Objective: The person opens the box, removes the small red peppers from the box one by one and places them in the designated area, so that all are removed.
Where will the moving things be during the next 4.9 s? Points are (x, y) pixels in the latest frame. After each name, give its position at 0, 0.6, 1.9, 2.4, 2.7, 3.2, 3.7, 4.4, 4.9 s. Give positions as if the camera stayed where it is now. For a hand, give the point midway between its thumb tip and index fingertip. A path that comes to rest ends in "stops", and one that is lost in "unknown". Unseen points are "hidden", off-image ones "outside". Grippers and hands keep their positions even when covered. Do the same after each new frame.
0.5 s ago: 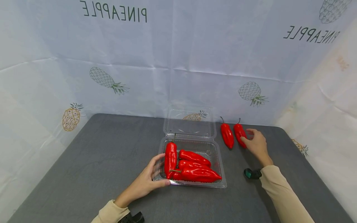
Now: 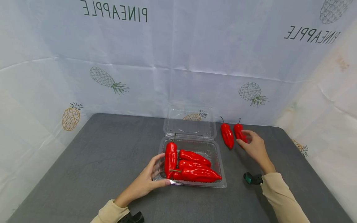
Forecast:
small red pepper: (199, 175) (199, 175) (199, 175) (199, 175) (199, 175) (197, 173) (197, 174) (200, 166) (206, 160)
right hand: (242, 136) (236, 140) (216, 153) (205, 161) (198, 167) (193, 173) (193, 176) (197, 167) (203, 160)

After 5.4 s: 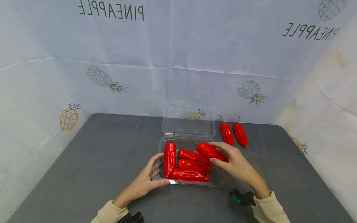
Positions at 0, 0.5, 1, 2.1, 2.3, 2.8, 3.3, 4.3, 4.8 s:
small red pepper: (211, 153) (222, 147) (229, 144) (245, 134) (248, 133) (251, 132) stops
right hand: (210, 154) (222, 146) (230, 142) (248, 132) (250, 132) (254, 131) (258, 131) stops

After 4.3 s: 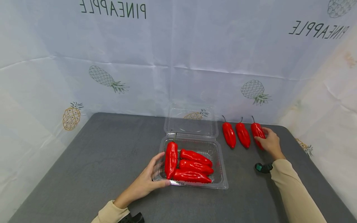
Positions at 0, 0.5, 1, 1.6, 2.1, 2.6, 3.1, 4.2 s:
right hand: (263, 134) (263, 134) (264, 135) (264, 134) (261, 133) (254, 133) (244, 134) (222, 140)

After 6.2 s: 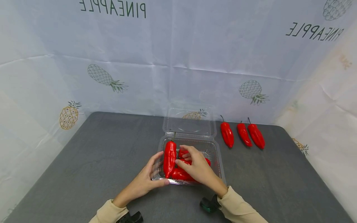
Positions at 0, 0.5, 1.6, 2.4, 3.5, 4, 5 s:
small red pepper: (170, 158) (170, 157) (170, 157) (172, 155) (198, 147) (209, 144) (236, 140)
right hand: (177, 156) (172, 156) (171, 156) (171, 154) (198, 146) (209, 144) (238, 138)

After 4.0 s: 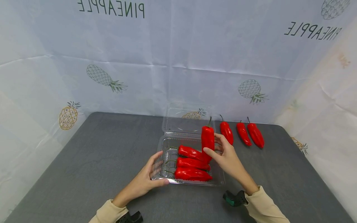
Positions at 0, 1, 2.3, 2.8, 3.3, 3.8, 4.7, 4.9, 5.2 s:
small red pepper: (208, 144) (235, 139) (256, 136) (261, 137) (266, 134) (271, 134) (272, 137) stops
right hand: (208, 143) (237, 138) (260, 136) (265, 135) (270, 133) (276, 133) (278, 139) stops

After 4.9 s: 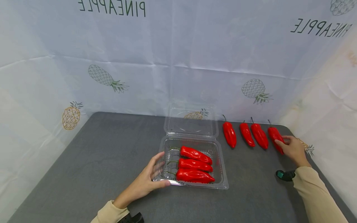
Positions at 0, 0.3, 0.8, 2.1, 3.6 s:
right hand: (284, 141) (285, 141) (285, 143) (281, 138) (254, 140)

